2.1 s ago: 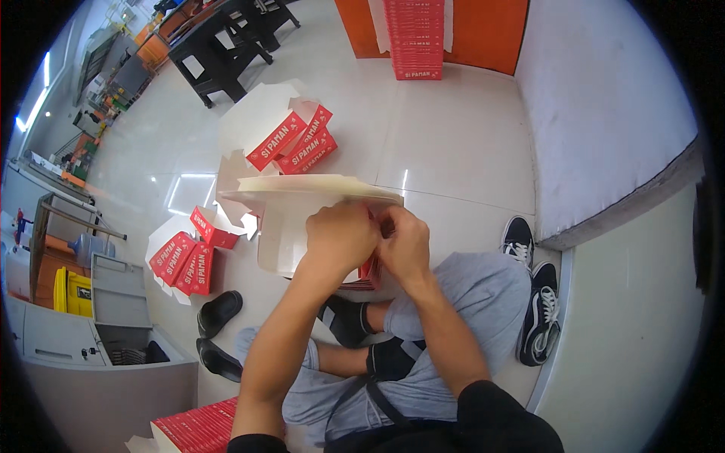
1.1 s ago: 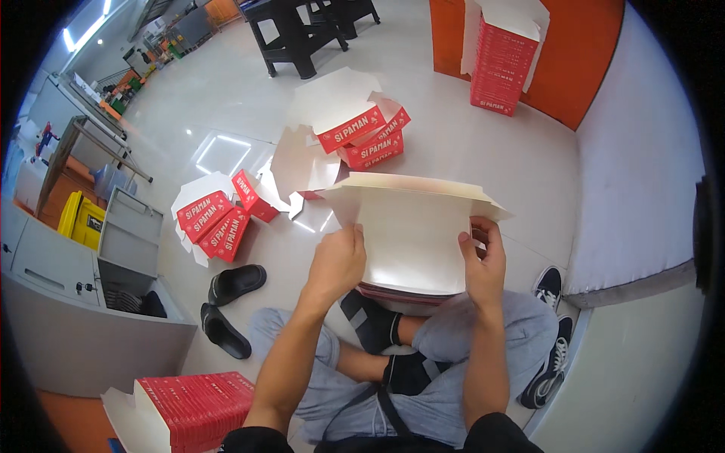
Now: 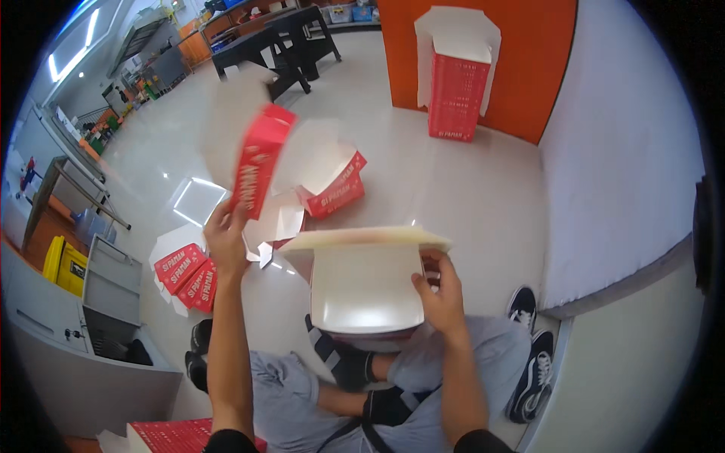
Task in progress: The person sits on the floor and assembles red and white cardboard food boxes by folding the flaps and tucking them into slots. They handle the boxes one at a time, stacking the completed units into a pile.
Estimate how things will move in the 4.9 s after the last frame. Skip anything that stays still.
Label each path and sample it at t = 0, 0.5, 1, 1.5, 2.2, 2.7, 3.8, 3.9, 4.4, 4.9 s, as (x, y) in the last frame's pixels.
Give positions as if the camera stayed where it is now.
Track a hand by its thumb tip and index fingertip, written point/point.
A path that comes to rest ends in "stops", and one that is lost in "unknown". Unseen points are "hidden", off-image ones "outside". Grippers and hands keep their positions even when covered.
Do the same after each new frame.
red and white cardboard food box: (249, 147) (381, 291) (348, 259) (353, 257) (354, 270) (358, 264) (356, 268) (355, 269) (355, 278) (367, 280)
red and white cardboard food box: (326, 164) (326, 164) (326, 164) (326, 164) (326, 164) (326, 164) (326, 164) (326, 164) (326, 164) (307, 164)
left hand: (242, 204)/(242, 196) (330, 349)/(334, 347) (320, 326)/(317, 319) (401, 325)/(415, 303) (395, 338)/(406, 318) (310, 248)/(306, 236) (300, 262)/(297, 250) (300, 265)/(298, 251) (276, 253)/(277, 255) (322, 201)/(310, 182)
right hand: (414, 277)/(421, 254) (425, 270)/(424, 247) (410, 271)/(416, 251) (406, 288)/(412, 259) (410, 296)/(410, 258) (415, 290)/(414, 256) (416, 292)/(407, 258) (413, 294)/(408, 259) (414, 306)/(414, 268) (432, 322)/(433, 303)

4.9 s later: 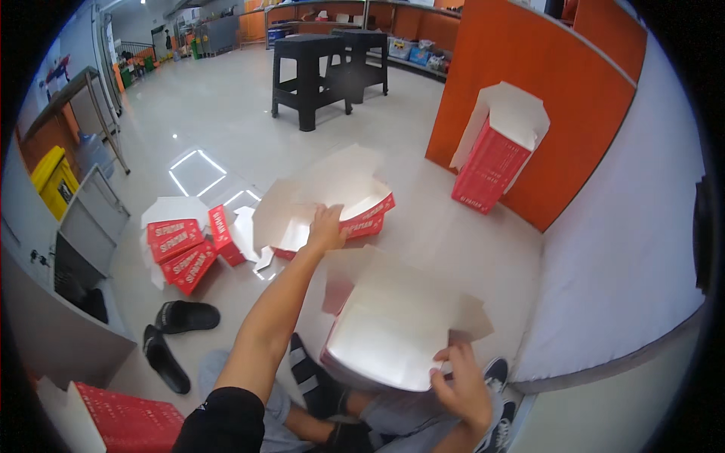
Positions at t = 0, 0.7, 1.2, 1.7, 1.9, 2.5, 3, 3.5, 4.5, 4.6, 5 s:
red and white cardboard food box: (346, 190) (255, 198) (209, 243) (349, 308) (417, 330) (390, 311) (392, 312) (394, 317) (380, 304) (381, 302) (386, 315)
red and white cardboard food box: (362, 221) (258, 230) (251, 321) stops
left hand: (347, 230)/(341, 208) (233, 235)/(233, 233) (217, 285)/(209, 287) (271, 354)/(285, 348) (319, 353)/(334, 349) (328, 356)/(335, 345) (402, 387)/(426, 373) (411, 391)/(416, 369) (426, 347)/(414, 336) (426, 347)/(416, 334) (351, 273)/(345, 287)
right hand: (433, 373)/(438, 357) (431, 361)/(434, 344) (427, 356)/(430, 340) (429, 352)/(433, 337) (434, 358)/(444, 325) (429, 351)/(441, 324) (425, 364)/(439, 322) (427, 353)/(444, 317) (428, 342)/(433, 336) (431, 345)/(435, 336) (438, 360)/(446, 335)

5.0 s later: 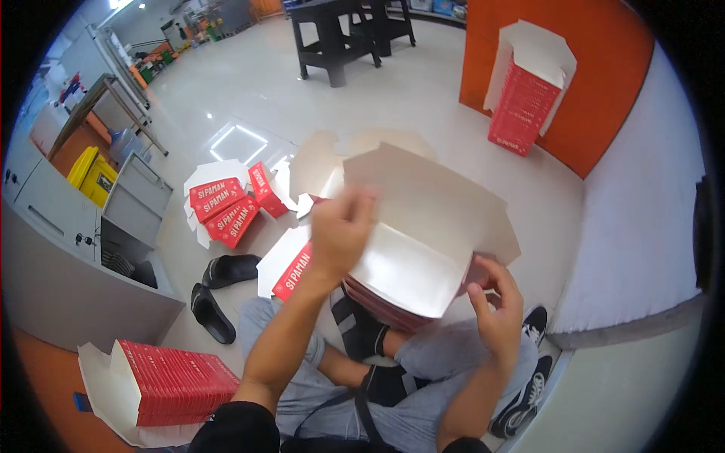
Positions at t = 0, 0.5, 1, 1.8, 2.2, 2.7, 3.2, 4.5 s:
red and white cardboard food box: (317, 170) (335, 175) (262, 132) (420, 221) (421, 226) (431, 229) stops
left hand: (380, 197)/(376, 213) (361, 206)/(350, 196) (271, 201)/(275, 191) (344, 267)/(341, 257) (425, 316)/(459, 284) (417, 316)/(432, 305) (411, 315)/(434, 302) (445, 272)/(434, 265)
right hand: (471, 291)/(480, 265) (462, 303)/(466, 280) (456, 288)/(460, 272) (456, 281)/(458, 265) (458, 283)/(457, 272) (444, 293)/(461, 279) (442, 295)/(460, 272) (444, 275)/(452, 277)

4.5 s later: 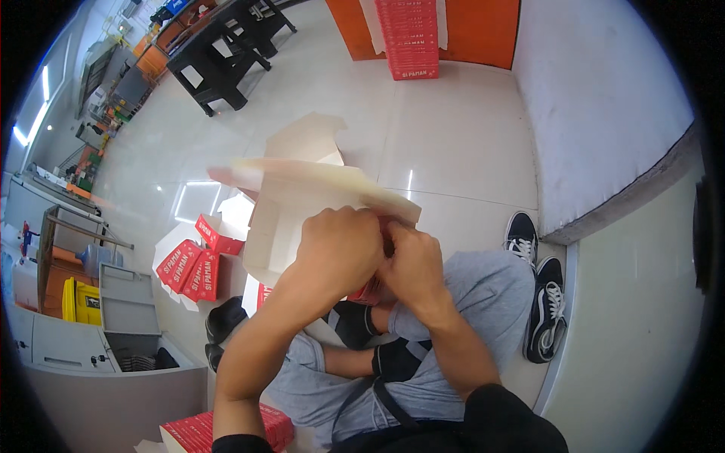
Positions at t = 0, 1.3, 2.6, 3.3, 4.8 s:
red and white cardboard food box: (304, 221) (283, 239) (295, 207) (295, 207) hidden
red and white cardboard food box: (306, 142) hidden (312, 157) (184, 166) (319, 199)
left hand: (368, 239)/(354, 237) (272, 202)/(269, 215) (318, 197)/(308, 182) (213, 270)/(204, 262) (382, 260)/(391, 237)
right hand: (372, 241)/(384, 238) (365, 255)/(367, 235) (438, 226)/(438, 196) (391, 228)/(387, 195) (403, 226)/(403, 194)

